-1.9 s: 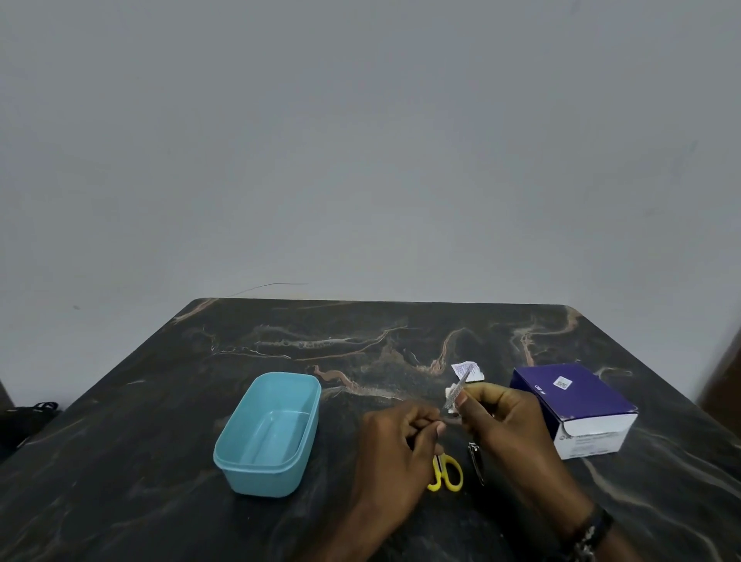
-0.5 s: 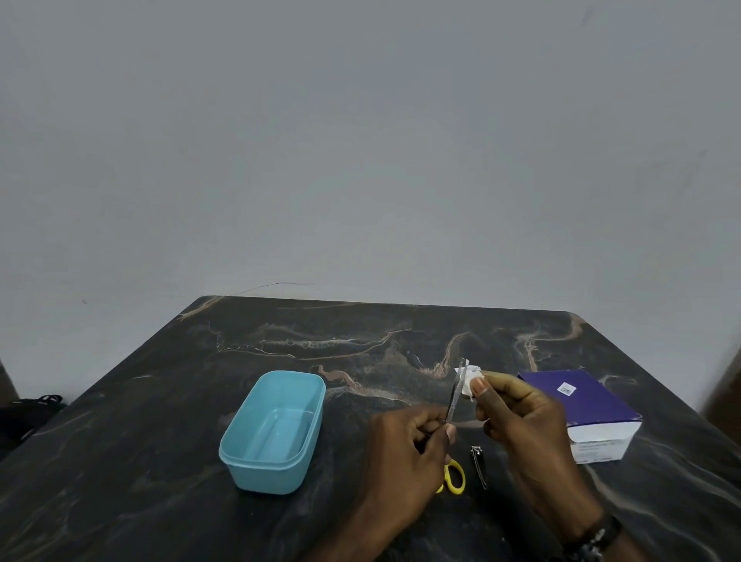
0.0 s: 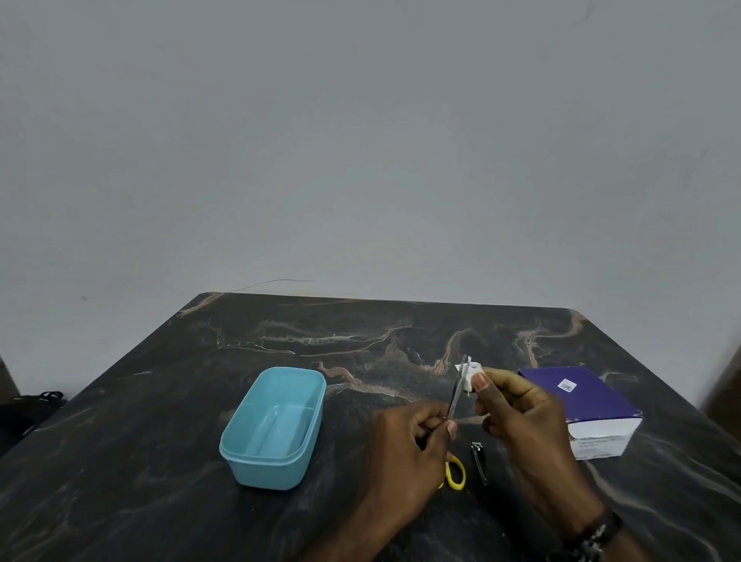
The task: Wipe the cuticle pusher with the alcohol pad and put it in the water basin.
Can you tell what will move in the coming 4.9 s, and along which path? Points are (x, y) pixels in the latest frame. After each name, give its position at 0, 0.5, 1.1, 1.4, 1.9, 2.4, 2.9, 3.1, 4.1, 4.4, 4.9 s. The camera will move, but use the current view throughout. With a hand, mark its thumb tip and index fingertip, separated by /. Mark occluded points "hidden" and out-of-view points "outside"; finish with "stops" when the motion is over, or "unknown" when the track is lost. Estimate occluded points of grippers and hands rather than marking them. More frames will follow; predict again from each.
metal tweezers: (456, 393) (449, 394) (451, 403) (458, 406) (460, 404) (463, 405) (426, 382) (403, 376) (438, 425) (439, 432) (455, 410)
white alcohol pad: (472, 377) (456, 392) (459, 392) (469, 384) (475, 382) (482, 377) (458, 394) (448, 404) (449, 396) (444, 404) (470, 385)
left hand: (451, 420)/(464, 418) (451, 421)/(453, 429) (450, 422)/(452, 431) (457, 426)/(455, 445) (455, 424)/(459, 439) (455, 424)/(462, 434) (410, 373)/(418, 378) (393, 365)/(402, 370) (437, 404)/(447, 378) (442, 416)/(448, 370) (467, 420)/(453, 418)
right hand: (475, 381)/(467, 375) (454, 394)/(448, 390) (453, 392)/(448, 393) (465, 387)/(456, 387) (469, 387)/(460, 386) (475, 381)/(467, 383) (454, 400)/(443, 403) (444, 408)/(438, 407) (450, 396)/(441, 399) (447, 404)/(436, 408) (470, 384)/(460, 391)

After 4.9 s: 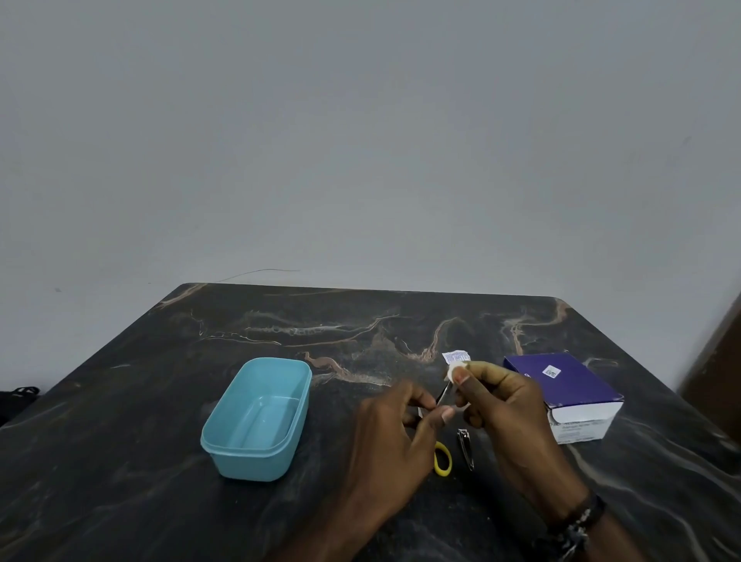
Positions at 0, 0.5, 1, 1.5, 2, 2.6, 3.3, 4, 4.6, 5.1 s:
metal tweezers: (441, 397) (439, 397) (444, 396) (447, 396) (442, 395) (441, 395) (416, 383) (400, 383) stops
white alcohol pad: (456, 372) (453, 373) (457, 371) (459, 371) (452, 374) (449, 376) (447, 384) (424, 411) (417, 421) (413, 425)
left hand: (453, 407)/(439, 406) (445, 403)/(442, 413) (447, 404)/(442, 419) (449, 405)/(445, 421) (446, 403)/(442, 419) (446, 403)/(441, 420) (410, 368)/(410, 384) (397, 367)/(382, 341) (408, 374)/(401, 347) (416, 374)/(399, 352)
right hand: (457, 372)/(447, 378) (452, 370)/(442, 376) (456, 369)/(448, 376) (459, 371)/(448, 377) (451, 373)/(439, 380) (447, 375)/(434, 384) (446, 382)/(437, 390) (422, 407)/(417, 415) (415, 414)/(411, 428) (409, 419)/(406, 434)

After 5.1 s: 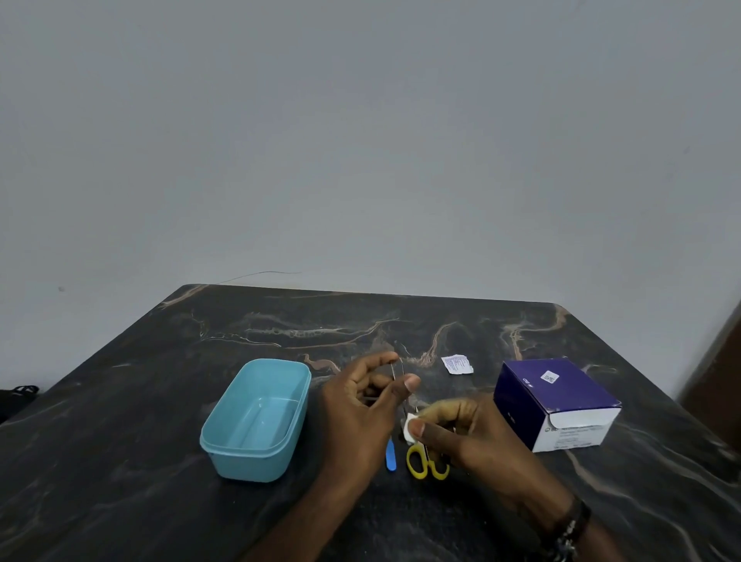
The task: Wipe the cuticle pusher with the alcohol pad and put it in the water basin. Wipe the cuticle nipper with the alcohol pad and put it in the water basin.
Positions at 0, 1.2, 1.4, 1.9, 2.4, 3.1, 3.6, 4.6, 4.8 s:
metal tweezers: (402, 388) (327, 316) (294, 346) (279, 416) (285, 421) stops
white alcohol pad: (411, 428) (420, 411) (425, 402) (437, 390) (438, 388) (444, 382) (446, 381) (452, 377) (452, 376)
blue-handled nail file: (390, 447) (390, 447) (390, 447) (390, 447) (390, 447) (390, 447) (393, 436) (446, 386) (437, 381)
left hand: (415, 377)/(398, 355) (337, 310)/(303, 296) (299, 318)/(289, 325) (299, 385)/(269, 387) (278, 394)/(269, 395) (414, 412)/(390, 417) (400, 447)/(380, 420) (442, 399)/(442, 392) (436, 393)/(434, 386)
right hand: (407, 421)/(404, 436) (415, 406)/(416, 423) (422, 398)/(419, 415) (434, 387)/(428, 398) (436, 382)/(429, 395) (444, 379)/(435, 390) (449, 377)/(440, 379) (454, 378)/(445, 376) (455, 375)/(446, 372)

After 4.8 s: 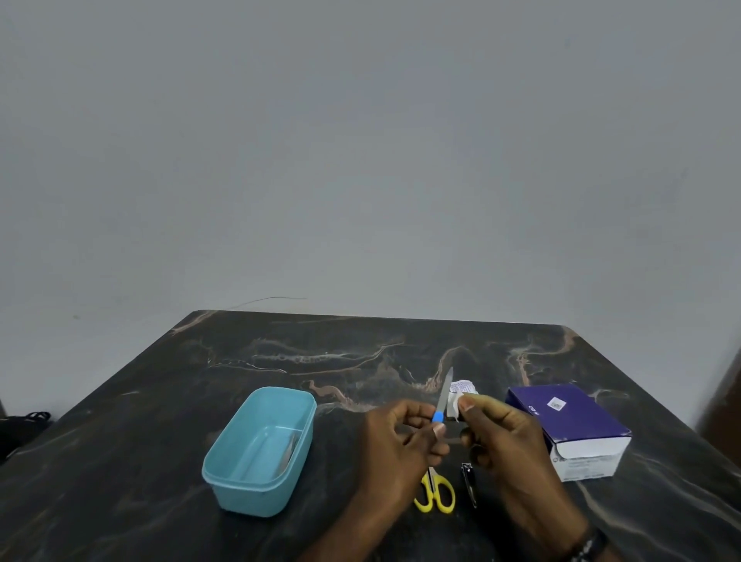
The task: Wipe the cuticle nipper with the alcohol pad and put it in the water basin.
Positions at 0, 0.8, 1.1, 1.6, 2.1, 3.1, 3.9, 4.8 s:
white alcohol pad: (455, 404) (453, 406) (453, 408) (463, 401) (451, 409) (470, 397) (477, 394) (482, 394)
blue-handled nail file: (440, 409) (447, 419) (448, 420) (455, 427) (447, 420) (458, 430) stops
left hand: (439, 421)/(437, 414) (447, 432)/(443, 426) (449, 433)/(441, 428) (456, 441)/(447, 433) (448, 433)/(441, 427) (459, 444)/(451, 437) (458, 446)/(452, 440) (447, 440)/(448, 436)
right hand: (458, 403)/(448, 400) (451, 411)/(445, 401) (449, 414)/(445, 404) (464, 400)/(453, 399) (450, 410)/(443, 407) (466, 399)/(456, 400) (474, 393)/(462, 394) (479, 392)/(466, 396)

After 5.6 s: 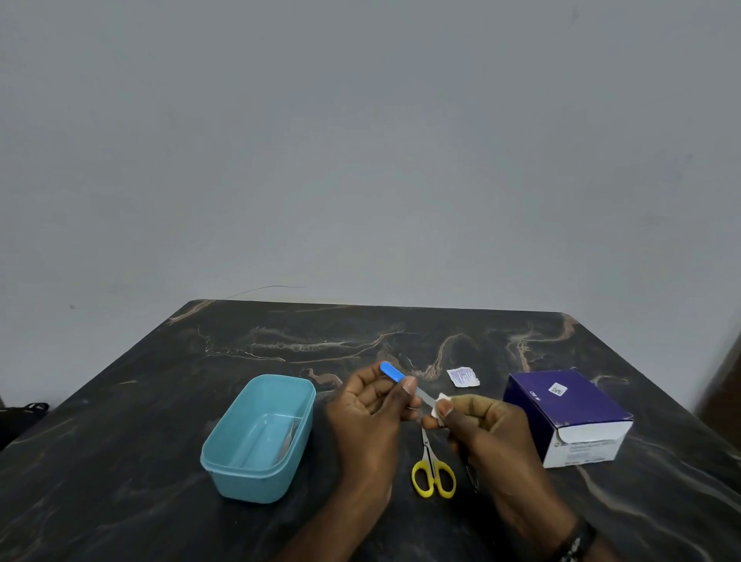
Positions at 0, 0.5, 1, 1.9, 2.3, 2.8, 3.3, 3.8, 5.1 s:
white alcohol pad: (441, 406) (446, 398) (453, 393) (450, 401) (446, 407) (444, 408) (443, 408) (456, 398) (454, 399)
blue-handled nail file: (409, 385) (409, 387) (438, 403) (447, 413) (444, 417) (442, 417) (442, 417) (449, 423) (447, 417)
left hand: (412, 380)/(396, 368) (415, 383)/(429, 384) (441, 406)/(444, 368) (450, 423)/(447, 370) (447, 424)/(436, 369) (443, 422)/(432, 369) (444, 424)/(452, 376) (455, 429)/(441, 375) (455, 426)/(437, 366)
right hand: (440, 401)/(431, 412) (448, 396)/(438, 398) (455, 393)/(441, 390) (451, 401)/(454, 380) (444, 408)/(452, 383) (441, 409)/(451, 384) (440, 408)/(448, 384) (454, 398)/(461, 376) (451, 401)/(460, 380)

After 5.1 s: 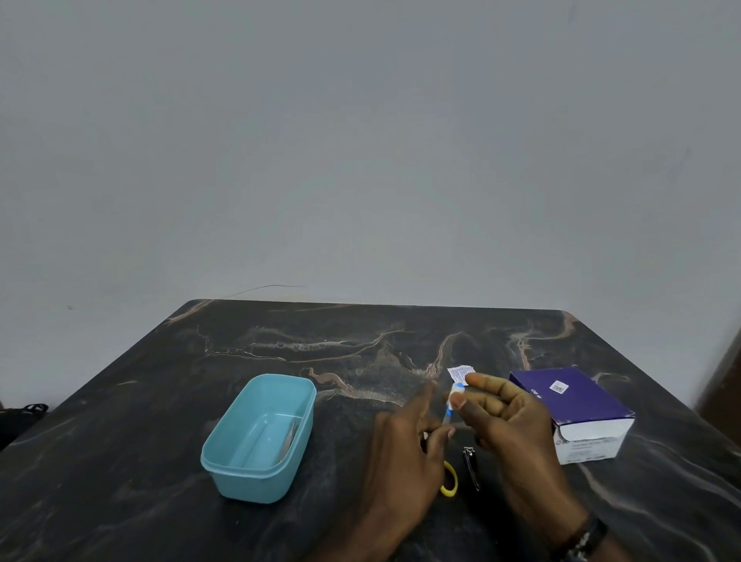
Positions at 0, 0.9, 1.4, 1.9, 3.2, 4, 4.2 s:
white alcohol pad: (455, 397) (449, 403) (461, 396) (447, 410) (420, 444) (431, 420) (433, 416)
blue-handled nail file: (448, 416) (449, 405) (431, 401) (418, 391) (416, 411) (289, 360) (271, 410)
left hand: (456, 424)/(438, 364) (459, 437)/(454, 377) (427, 389)/(416, 363) (419, 374)/(398, 366) (418, 379)/(419, 413) (308, 322)/(285, 364) (296, 377)/(260, 399)
right hand: (453, 399)/(461, 379) (448, 406)/(452, 383) (457, 397)/(463, 374) (445, 415)/(442, 383) (413, 451)/(419, 408) (425, 427)/(430, 399) (428, 420)/(435, 395)

